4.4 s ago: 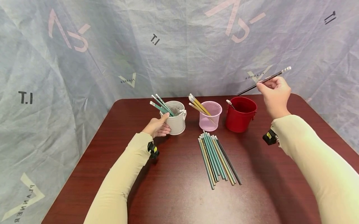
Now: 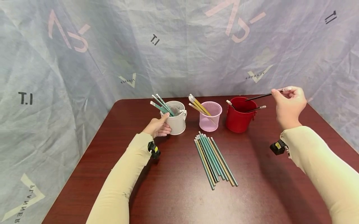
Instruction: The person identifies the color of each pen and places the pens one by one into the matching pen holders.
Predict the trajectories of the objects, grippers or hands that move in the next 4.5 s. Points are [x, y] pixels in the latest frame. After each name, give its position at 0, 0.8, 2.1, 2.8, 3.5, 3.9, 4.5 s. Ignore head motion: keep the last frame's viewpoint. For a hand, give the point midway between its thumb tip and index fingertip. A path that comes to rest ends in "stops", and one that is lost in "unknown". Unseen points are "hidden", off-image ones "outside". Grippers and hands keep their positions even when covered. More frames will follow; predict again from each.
black pencil: [268, 95] [256, 107] stops
teal pencil: [225, 161] [225, 161] [225, 161] [217, 150] [200, 95] [186, 95] [184, 107]
right hand: [280, 89] [272, 98] [224, 150] [214, 143] [202, 95] [189, 94] [187, 106]

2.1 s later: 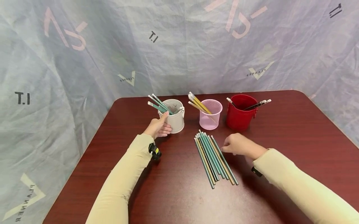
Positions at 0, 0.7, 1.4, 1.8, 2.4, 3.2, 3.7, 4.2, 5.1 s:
teal pencil: [225, 160] [217, 148] [200, 93] [185, 93] [183, 106] [178, 111] [178, 111] [178, 111] hidden
yellow pencil: [221, 161] [221, 161] [221, 161] [221, 161] [221, 161] [221, 161] [221, 161] [219, 161] [227, 145]
right hand: [224, 149] [214, 142] [201, 93] [187, 92] [186, 105] [181, 116] [188, 121] [215, 144] [217, 131]

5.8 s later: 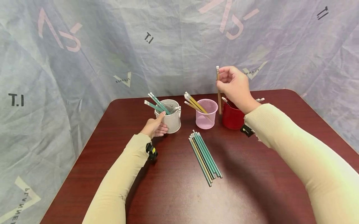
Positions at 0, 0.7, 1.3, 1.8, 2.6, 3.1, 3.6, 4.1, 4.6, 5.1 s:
yellow pencil: [219, 90] [209, 97] [199, 108] [197, 108] [198, 109] hidden hidden hidden hidden hidden
teal pencil: [210, 155] [210, 155] [210, 155] [210, 155] [210, 157] [212, 158] [219, 149] [204, 122] [188, 87] [174, 84]
right hand: [219, 78] [210, 86] [201, 110] [204, 119] [205, 147] [205, 149] [209, 139] [199, 108] [193, 83] [180, 80]

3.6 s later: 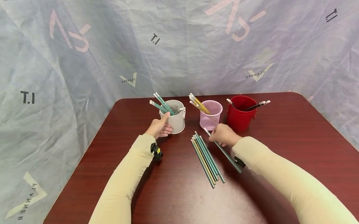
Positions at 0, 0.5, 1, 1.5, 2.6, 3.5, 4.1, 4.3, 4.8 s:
teal pencil: [223, 151] [208, 123] [194, 88] [179, 85] [181, 108] [176, 112] hidden hidden hidden
teal pencil: [210, 157] [210, 157] [210, 157] [210, 157] [210, 157] [210, 157] [212, 157] [213, 156] [207, 130]
right hand: [213, 140] [204, 109] [199, 83] [185, 81] [186, 107] [203, 138] [209, 153] [208, 150] [203, 122]

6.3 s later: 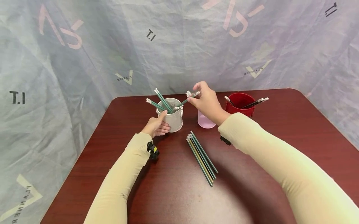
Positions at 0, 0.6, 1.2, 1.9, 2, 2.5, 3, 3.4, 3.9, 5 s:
teal pencil: [185, 101] [179, 101] [178, 108] [178, 108] [178, 108] hidden hidden hidden hidden hidden
teal pencil: [204, 152] [204, 152] [204, 152] [204, 152] [204, 152] [209, 144] [216, 125] [231, 115] [209, 104] [182, 100]
right hand: [191, 95] [183, 94] [184, 104] [208, 150] [208, 151] [210, 145] [219, 129] [227, 121] [204, 106] [184, 91]

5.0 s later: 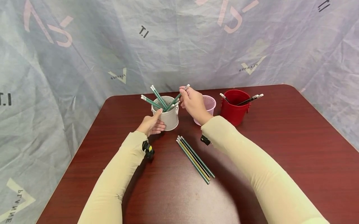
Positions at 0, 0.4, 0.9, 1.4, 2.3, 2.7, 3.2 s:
teal pencil: [177, 98] [175, 102] [175, 104] [175, 103] [175, 103] hidden hidden
black pencil: [195, 157] [195, 157] [195, 157] [195, 157] [199, 145] [216, 111] [245, 66]
teal pencil: [198, 157] [198, 157] [198, 157] [198, 157] [205, 153] stops
right hand: [179, 89] [175, 91] [182, 103] [191, 151] [198, 144] [220, 113] [243, 62]

